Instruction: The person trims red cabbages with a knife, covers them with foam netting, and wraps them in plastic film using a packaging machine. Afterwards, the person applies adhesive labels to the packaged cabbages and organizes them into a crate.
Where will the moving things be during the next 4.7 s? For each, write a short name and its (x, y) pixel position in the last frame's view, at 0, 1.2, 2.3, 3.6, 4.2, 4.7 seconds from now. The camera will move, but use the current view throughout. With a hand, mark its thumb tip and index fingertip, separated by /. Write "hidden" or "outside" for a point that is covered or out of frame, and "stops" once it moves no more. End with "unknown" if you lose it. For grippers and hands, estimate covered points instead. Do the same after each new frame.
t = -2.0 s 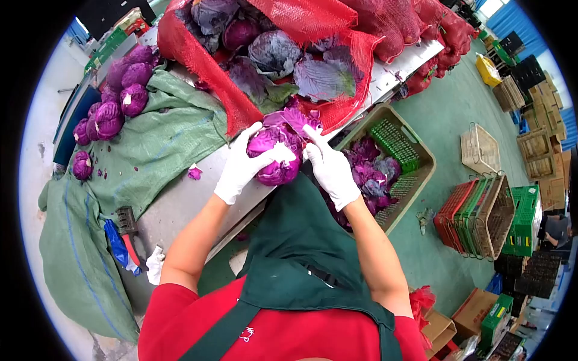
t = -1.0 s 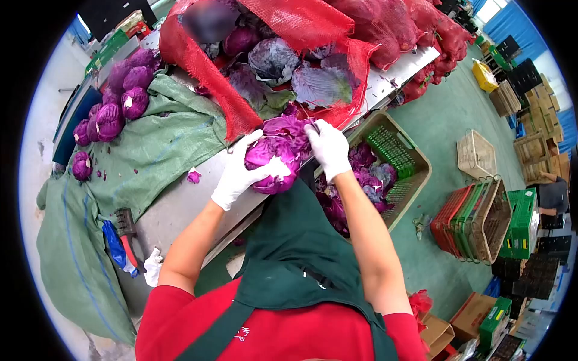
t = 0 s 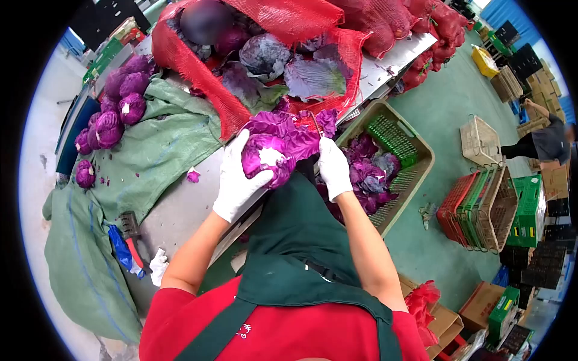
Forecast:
red cabbage: (267, 161) (279, 151) (279, 150) (274, 140) (292, 150) (322, 153)
curved knife with wooden handle: (318, 128) (309, 133) (303, 127) (297, 126) (327, 158) (355, 138)
large purple cabbage leaf: (291, 132) (258, 138) stops
left hand: (275, 176)/(246, 132) (297, 165)/(264, 137) (293, 169)/(266, 136) (286, 145)/(258, 116) (255, 120)/(300, 127) (292, 138)/(307, 131)
right hand: (322, 142)/(320, 137) (309, 148)/(317, 133) (289, 142)/(298, 129) (289, 148)/(298, 127) (305, 186)/(334, 128) (348, 165)/(349, 139)

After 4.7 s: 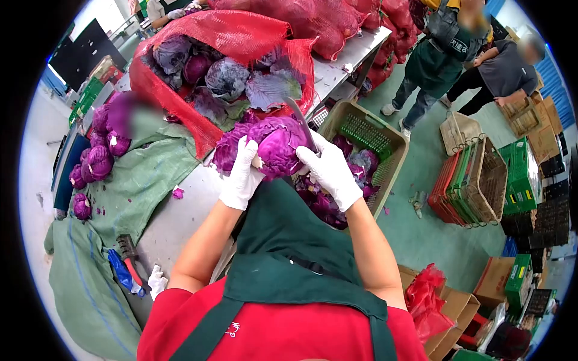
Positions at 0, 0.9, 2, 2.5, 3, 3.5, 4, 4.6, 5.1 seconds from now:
red cabbage: (278, 147) (351, 149) (371, 127) (381, 126) (388, 124) (392, 130) (380, 131) (365, 116) (259, 134)
curved knife with wooden handle: (303, 127) (392, 146) hidden (383, 119) (389, 117) (387, 129) (393, 132) (400, 115) (403, 133)
left hand: (249, 138)/(266, 132) (361, 126)/(356, 131) (373, 86)/(382, 102) (412, 122)/(379, 91) (419, 132)/(390, 89) (416, 145)/(397, 93) (418, 144)/(393, 91) (376, 67)/(387, 89) (225, 117)/(257, 116)
right hand: (299, 151)/(301, 131) (399, 147)/(388, 137) (418, 126)/(416, 117) (421, 121)/(416, 102) (428, 120)/(422, 98) (431, 116)/(426, 104) (427, 120)/(412, 113) (433, 108)/(418, 98) (407, 127)/(395, 127)

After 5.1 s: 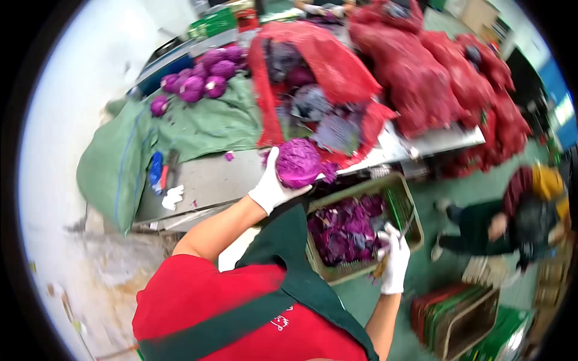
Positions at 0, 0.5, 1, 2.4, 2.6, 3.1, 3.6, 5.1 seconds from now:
red cabbage: (298, 163) (228, 134) (219, 98) (219, 98) (219, 98) (219, 98) (219, 98) hidden
curved knife with wooden handle: (400, 235) (379, 222) (354, 210) (318, 142) (318, 142) hidden hidden hidden
left hand: (273, 146)/(299, 154) (208, 127)/(223, 129) (254, 138)/(240, 133) (264, 196)/(266, 168) (263, 197)/(267, 168) (266, 199)/(268, 169) (311, 242)/(305, 224) (435, 211)/(427, 215)
right hand: (392, 233)/(387, 227) (368, 215)/(363, 209) (342, 203)/(351, 196) (364, 335)/(364, 328) (369, 335)/(368, 327) (334, 329)/(334, 326) outside (456, 284)/(453, 283)

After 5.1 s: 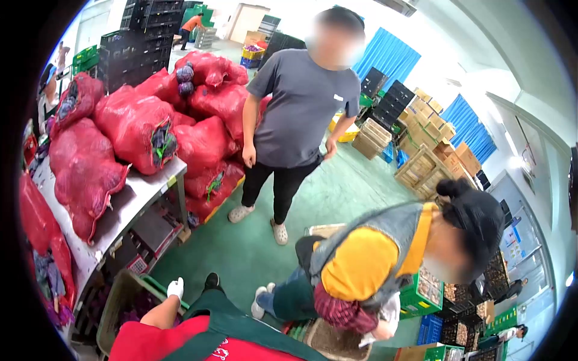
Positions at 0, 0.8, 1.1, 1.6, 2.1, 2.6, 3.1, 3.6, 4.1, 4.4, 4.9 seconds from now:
left hand: (180, 277)/(180, 284) (186, 208)/(184, 217) (206, 195)/(204, 203) (226, 177)/(225, 186) (253, 153)/(251, 161) (288, 146)/(285, 154) (290, 128)/(290, 131) (300, 109)/(299, 113) (285, 97)/(286, 102) (270, 83)/(270, 86) (250, 84)/(250, 89)
right hand: (269, 320)/(267, 320) (261, 260)/(260, 261) (277, 239)/(275, 240) (290, 220)/(287, 221) (304, 213)/(301, 214) (328, 203)/(329, 205) (320, 150)/(318, 153) (326, 148)/(326, 149) (320, 108)/(320, 110) (299, 96)/(299, 99) (265, 69)/(265, 73)

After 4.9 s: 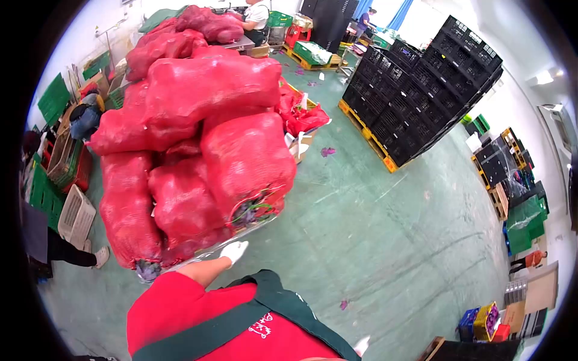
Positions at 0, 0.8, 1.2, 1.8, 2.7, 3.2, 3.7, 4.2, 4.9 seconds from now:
left hand: (246, 243)/(240, 247) (341, 129)/(338, 136) (338, 124)/(336, 133) (322, 73)/(321, 74) (286, 40)/(286, 44) (275, 43)/(277, 45) (251, 23)/(251, 26) (238, 16)/(237, 18) (187, 20)/(183, 19)
right hand: (369, 332)/(364, 333) (401, 181)/(398, 186) (392, 104)/(388, 107) (358, 89)/(359, 92) (339, 73)/(338, 74) (297, 33)/(296, 34) (276, 27)/(276, 28) (250, 16)/(249, 18) (229, 11)/(229, 13)

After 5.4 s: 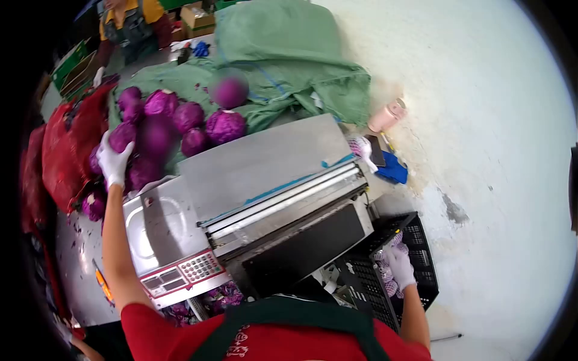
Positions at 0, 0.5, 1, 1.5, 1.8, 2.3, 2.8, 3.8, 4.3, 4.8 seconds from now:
red cabbage: (122, 138) (148, 211) (155, 219) (178, 197) stops
green woven sack of foam netting: (284, 54) (284, 54) (284, 54) (288, 53) (333, 35) (350, 73) (303, 76) (294, 103) (295, 92) (277, 70)
left hand: (129, 142)/(108, 130) (166, 215)/(130, 209) (182, 231)/(139, 227) (188, 144)/(177, 126) (352, 82)/(347, 62) (315, 11)/outside (279, 10)/(267, 9) (341, 15)/(337, 12) outside (239, 54)/(223, 46)
right hand: (390, 252)/(386, 249) (371, 110)/(363, 108) (325, 47)/(320, 49) (347, 36)/(346, 30) outside (454, 41)/(449, 35) (388, 5)/outside (316, 20)/(318, 14) (326, 22)/(338, 6) (334, 17)/(324, 13)

